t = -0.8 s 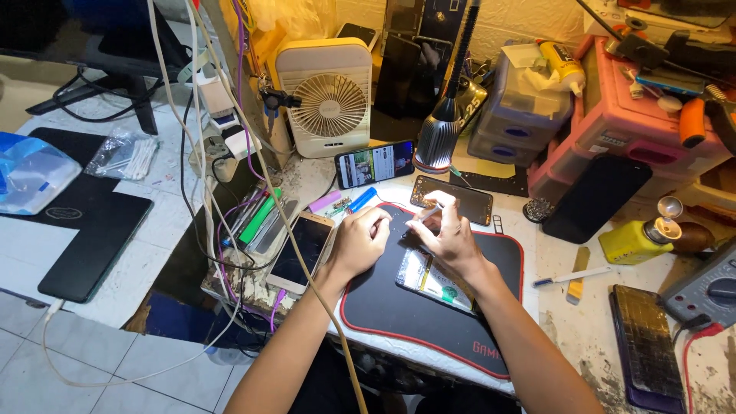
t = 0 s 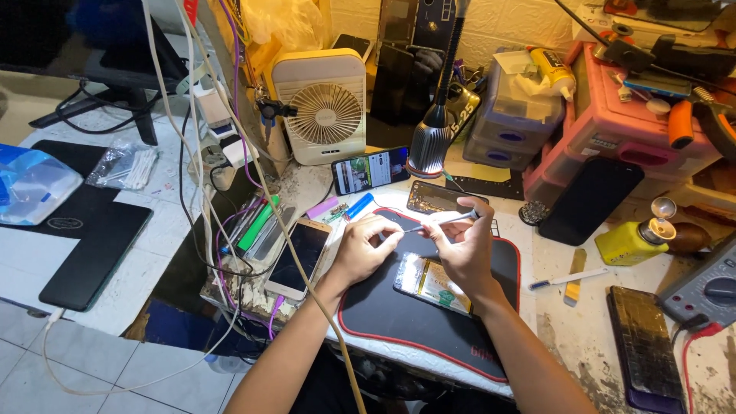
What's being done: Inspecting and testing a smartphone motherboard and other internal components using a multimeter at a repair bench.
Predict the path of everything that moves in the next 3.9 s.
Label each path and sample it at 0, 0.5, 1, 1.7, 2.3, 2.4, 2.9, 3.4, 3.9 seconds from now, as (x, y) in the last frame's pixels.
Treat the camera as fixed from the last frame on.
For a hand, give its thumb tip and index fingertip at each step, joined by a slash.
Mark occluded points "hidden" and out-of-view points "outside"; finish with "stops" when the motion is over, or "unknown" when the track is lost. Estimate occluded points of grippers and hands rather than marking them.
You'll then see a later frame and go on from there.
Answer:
slim metal precision screwdriver: (440, 222) (445, 229) (449, 251) (435, 243) (436, 242) (436, 240) (434, 239) (408, 204) (418, 210)
left hand: (400, 234)/(403, 233) (405, 242)/(409, 236) (389, 266)/(409, 269) (388, 263)/(408, 271) (389, 265)/(410, 270) (388, 265)/(409, 269) (387, 261)/(409, 268) (380, 239)/(398, 232) (392, 228)/(390, 224)
right hand: (426, 227)/(458, 199) (430, 234)/(462, 202) (435, 250)/(453, 223) (427, 245)/(427, 222) (424, 251)/(427, 218) (429, 246)/(432, 223) (430, 247)/(429, 220) (401, 208)/(410, 184) (411, 213)/(427, 189)

